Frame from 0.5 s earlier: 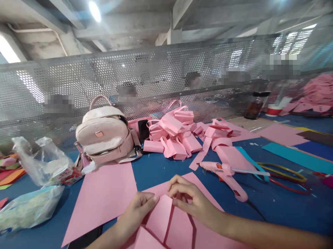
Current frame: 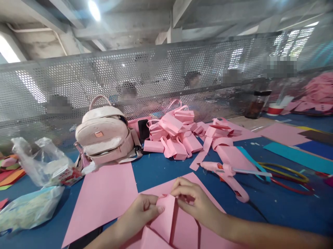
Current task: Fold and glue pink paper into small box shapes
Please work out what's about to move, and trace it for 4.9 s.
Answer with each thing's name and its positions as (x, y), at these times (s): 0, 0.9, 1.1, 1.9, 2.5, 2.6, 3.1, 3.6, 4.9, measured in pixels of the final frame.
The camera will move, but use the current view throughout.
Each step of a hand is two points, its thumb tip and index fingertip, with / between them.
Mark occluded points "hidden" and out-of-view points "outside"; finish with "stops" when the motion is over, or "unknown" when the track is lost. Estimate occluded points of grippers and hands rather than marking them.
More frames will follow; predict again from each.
left hand: (166, 207)/(157, 219) (171, 211)/(154, 220) (171, 211)/(153, 220) (170, 210)/(157, 222) (168, 206)/(158, 222) (168, 206)/(156, 221) (167, 204)/(154, 221) (169, 203)/(149, 216) (160, 194)/(161, 200)
right hand: (173, 199)/(170, 204) (168, 201)/(162, 202) (166, 200)/(166, 207) (168, 205)/(165, 205) (169, 206)/(171, 211) (170, 206)/(171, 211) (177, 207)/(170, 211) (170, 197)/(179, 204) (176, 194)/(182, 195)

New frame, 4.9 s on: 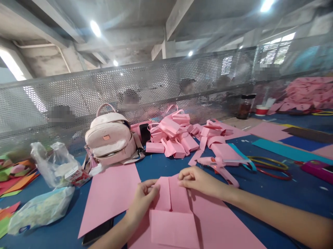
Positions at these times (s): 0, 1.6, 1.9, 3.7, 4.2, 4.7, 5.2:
folded pink paper box: (172, 211) (167, 218) (165, 217) (166, 214) (167, 214) (166, 212) (166, 210)
pink hot glue gun: (215, 163) (210, 161) (198, 161) (189, 176) stops
left hand: (163, 183)/(164, 190) (161, 193)/(159, 187) (161, 193)/(159, 188) (161, 192)/(159, 197) (161, 192)/(159, 197) (162, 191)/(159, 197) (160, 189)/(158, 195)
right hand: (176, 183)/(182, 185) (212, 169)/(210, 169) (199, 167)/(196, 168) (190, 184)/(181, 185) (190, 184)/(181, 187) (191, 183)/(181, 186) (192, 184)/(183, 185)

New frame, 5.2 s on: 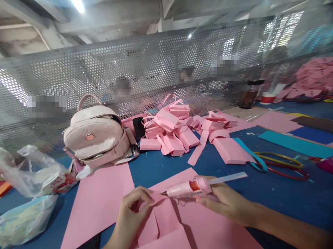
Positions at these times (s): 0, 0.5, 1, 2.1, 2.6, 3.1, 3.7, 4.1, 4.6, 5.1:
pink hot glue gun: (193, 187) (194, 186) (196, 185) (195, 195) (193, 199) (195, 196) (198, 192) (200, 190) stops
left hand: (154, 199)/(152, 206) (151, 198)/(150, 204) (150, 196)/(149, 204) (150, 199)/(155, 207) (150, 201)/(156, 207) (149, 201)/(156, 206) (148, 203)/(155, 206) (149, 202)/(155, 207) stops
right hand: (194, 196)/(183, 193) (196, 195)/(184, 191) (198, 193)/(188, 194) (196, 204)/(189, 206) (196, 210)/(183, 208) (198, 205)/(190, 206) (200, 201)/(190, 197) (201, 197)/(197, 200) (203, 195)/(205, 198) (200, 198)/(192, 197)

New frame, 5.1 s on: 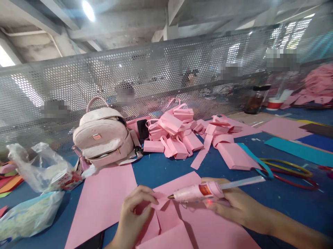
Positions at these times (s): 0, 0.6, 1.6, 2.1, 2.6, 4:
folded pink paper box: (163, 225) (163, 226) (160, 233) (160, 233) (162, 239) (158, 224)
pink hot glue gun: (203, 192) (201, 188) (221, 165) (230, 171) stops
left hand: (153, 200)/(157, 206) (150, 199)/(155, 203) (153, 196)/(153, 201) (153, 195)/(153, 194) (153, 196)/(149, 199) (171, 197)/(175, 188)
right hand: (204, 201)/(195, 200) (203, 198)/(197, 201) (218, 178)/(227, 186) (233, 183)/(234, 183) (234, 239)/(229, 242) (184, 205)/(186, 212)

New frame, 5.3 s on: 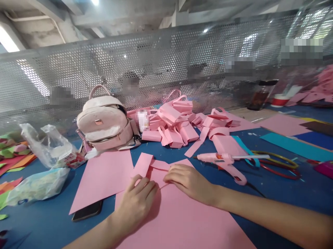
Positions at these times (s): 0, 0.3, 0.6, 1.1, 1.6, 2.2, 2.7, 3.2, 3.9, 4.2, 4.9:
left hand: (151, 192)/(160, 187) (151, 191)/(159, 187) (151, 192)/(159, 188) (149, 192)/(158, 190) (149, 192)/(160, 185) (151, 186)/(165, 186) (151, 187)/(163, 187) (149, 189)/(163, 186) (155, 184)/(159, 185) (155, 186)/(158, 186) (153, 184)/(156, 184)
right hand: (169, 178)/(164, 183) (169, 176)/(166, 182) (170, 174)/(170, 183) (170, 177)/(170, 184) (170, 177)/(170, 185) (170, 177)/(169, 184) (172, 181)/(164, 185) (170, 183)/(159, 184) (172, 176)/(163, 181) (174, 174)/(164, 178) (166, 187)/(165, 182)

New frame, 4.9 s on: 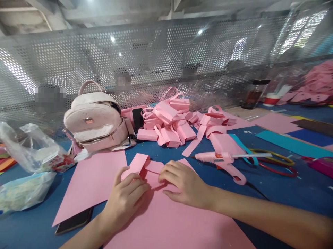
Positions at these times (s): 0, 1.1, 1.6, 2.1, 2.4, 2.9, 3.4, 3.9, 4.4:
right hand: (163, 190)/(162, 184) (166, 188)/(160, 189) (170, 181)/(156, 182) (170, 184)/(156, 185) (171, 182)/(155, 181) (171, 183)/(155, 181) (168, 174)/(159, 176) (163, 176)/(164, 181) (163, 177)/(163, 182)

